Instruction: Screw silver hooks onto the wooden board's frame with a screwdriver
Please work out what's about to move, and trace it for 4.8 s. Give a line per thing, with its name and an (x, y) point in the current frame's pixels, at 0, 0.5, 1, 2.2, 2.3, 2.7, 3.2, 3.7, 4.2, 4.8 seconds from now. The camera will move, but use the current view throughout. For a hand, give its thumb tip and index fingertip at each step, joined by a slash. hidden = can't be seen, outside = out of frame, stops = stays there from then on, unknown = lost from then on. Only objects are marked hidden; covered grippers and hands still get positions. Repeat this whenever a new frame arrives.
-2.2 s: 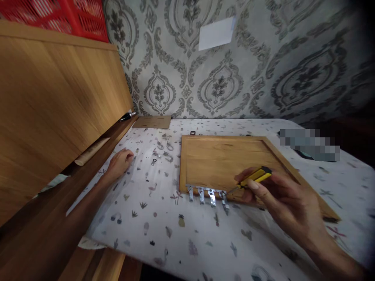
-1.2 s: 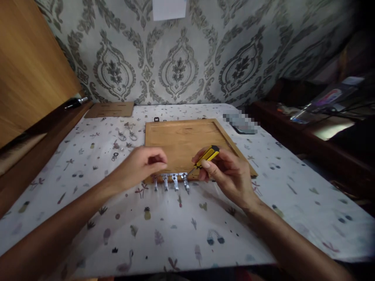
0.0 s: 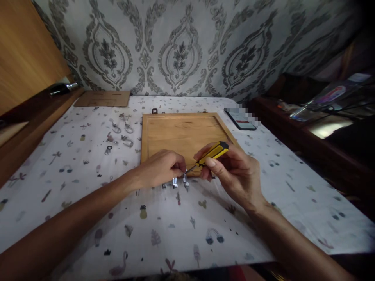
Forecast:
left hand: (178, 172)/(182, 176) (179, 173)/(184, 175) (182, 172)/(180, 174) (170, 163)/(176, 170) (170, 162)/(177, 171) (164, 204)/(180, 193) unknown
right hand: (203, 157)/(201, 157) (202, 157)/(201, 158) (199, 158)/(199, 157) (204, 157)/(201, 158) (204, 157)/(200, 159) (203, 159)/(202, 161) (205, 162)/(202, 161) (202, 165)/(204, 161) stops

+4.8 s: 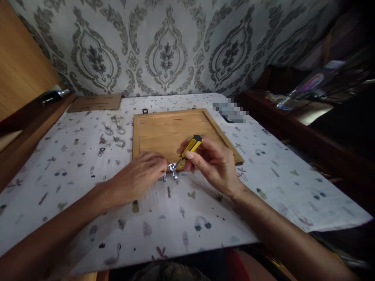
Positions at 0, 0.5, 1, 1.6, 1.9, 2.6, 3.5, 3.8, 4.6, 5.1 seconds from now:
left hand: (162, 169)/(159, 179) (163, 173)/(162, 180) (162, 174)/(161, 181) (164, 172)/(163, 179) (166, 163)/(162, 172) (169, 167)/(171, 171) (168, 167)/(172, 173) (168, 167)/(172, 172) (170, 168)/(173, 172) (168, 165)/(174, 171)
right hand: (179, 155)/(184, 153) (182, 150)/(184, 152) (184, 145)/(186, 148) (183, 150)/(183, 153) stops

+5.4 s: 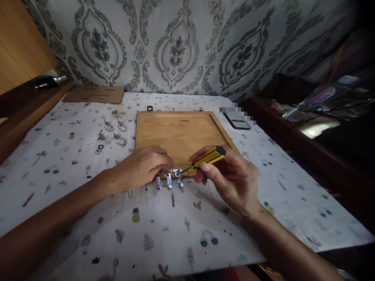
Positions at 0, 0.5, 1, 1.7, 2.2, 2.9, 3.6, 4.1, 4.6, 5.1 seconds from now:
yellow and black screwdriver: (205, 159) (205, 159) (213, 155) (212, 153) (210, 160) (211, 156) (211, 152) stops
left hand: (165, 163)/(171, 173) (166, 172)/(174, 176) (164, 174)/(167, 180) (165, 171)/(167, 179) (164, 171)/(168, 180) (164, 173)/(169, 179) stops
right hand: (198, 161)/(196, 163) (198, 160)/(195, 161) (207, 155)/(204, 156) (205, 153)/(203, 153) (200, 161)/(202, 160) (207, 157)/(202, 152) (216, 151)/(207, 138) (215, 151)/(213, 138) (215, 152)/(215, 145) (213, 149)/(215, 149)

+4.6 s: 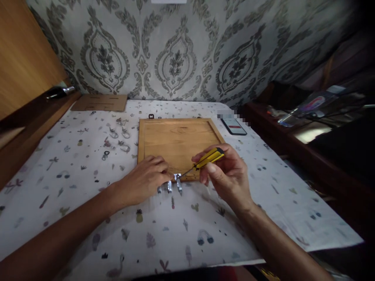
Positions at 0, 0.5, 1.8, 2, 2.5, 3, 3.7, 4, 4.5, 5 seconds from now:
yellow and black screwdriver: (204, 161) (205, 162) (200, 161) (200, 162) (197, 161) (194, 161) (198, 163) stops
left hand: (165, 180)/(171, 183) (163, 179)/(170, 183) (163, 178)/(168, 184) (164, 178)/(168, 186) (163, 180)/(164, 187) (165, 180)/(167, 186) (166, 180)/(166, 187) (165, 179)/(167, 187) (165, 179)/(163, 189) (166, 180)/(163, 189)
right hand: (208, 162)/(209, 155) (206, 159)/(209, 158) (202, 159)/(203, 154) (199, 160)/(200, 153) (198, 159)/(199, 153) (196, 160)/(195, 148) (198, 160)/(200, 156) stops

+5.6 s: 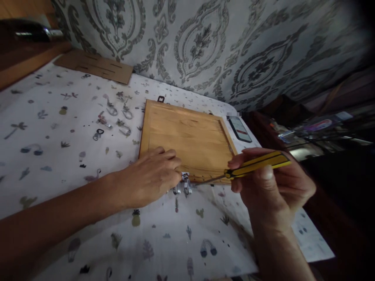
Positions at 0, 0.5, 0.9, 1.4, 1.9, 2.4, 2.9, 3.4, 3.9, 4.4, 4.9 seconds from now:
yellow and black screwdriver: (245, 169) (236, 170) (231, 170) (241, 169) (216, 189) (227, 180) (204, 194) (211, 192) (203, 187) (210, 188) (210, 188)
left hand: (170, 175)/(163, 187) (171, 176)/(166, 187) (170, 177)/(166, 186) (171, 176)/(170, 186) stops
right hand: (255, 164)/(243, 154) (243, 166)/(234, 159) (239, 169)/(233, 162) (253, 166)/(242, 158) (209, 194)/(203, 182) (222, 182)/(214, 174) (197, 196)/(185, 185) (199, 196)/(193, 185) (196, 191)/(190, 183) stops

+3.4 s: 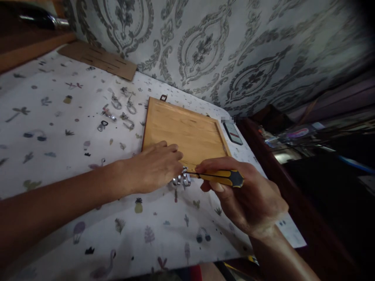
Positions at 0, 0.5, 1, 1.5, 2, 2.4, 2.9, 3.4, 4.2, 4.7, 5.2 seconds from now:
yellow and black screwdriver: (214, 176) (208, 172) (213, 174) (213, 174) (204, 169) (221, 167) (216, 174) (209, 173) (212, 176) (227, 185) (240, 160)
right hand: (204, 181)/(199, 170) (203, 175)/(196, 170) (202, 179)/(197, 171) (203, 179)/(197, 170) (194, 173)/(191, 166) (217, 167)/(211, 164) (215, 174)/(207, 171) (205, 177)/(199, 172) (206, 180)/(200, 172) (223, 186)/(215, 184) (252, 155)/(241, 156)

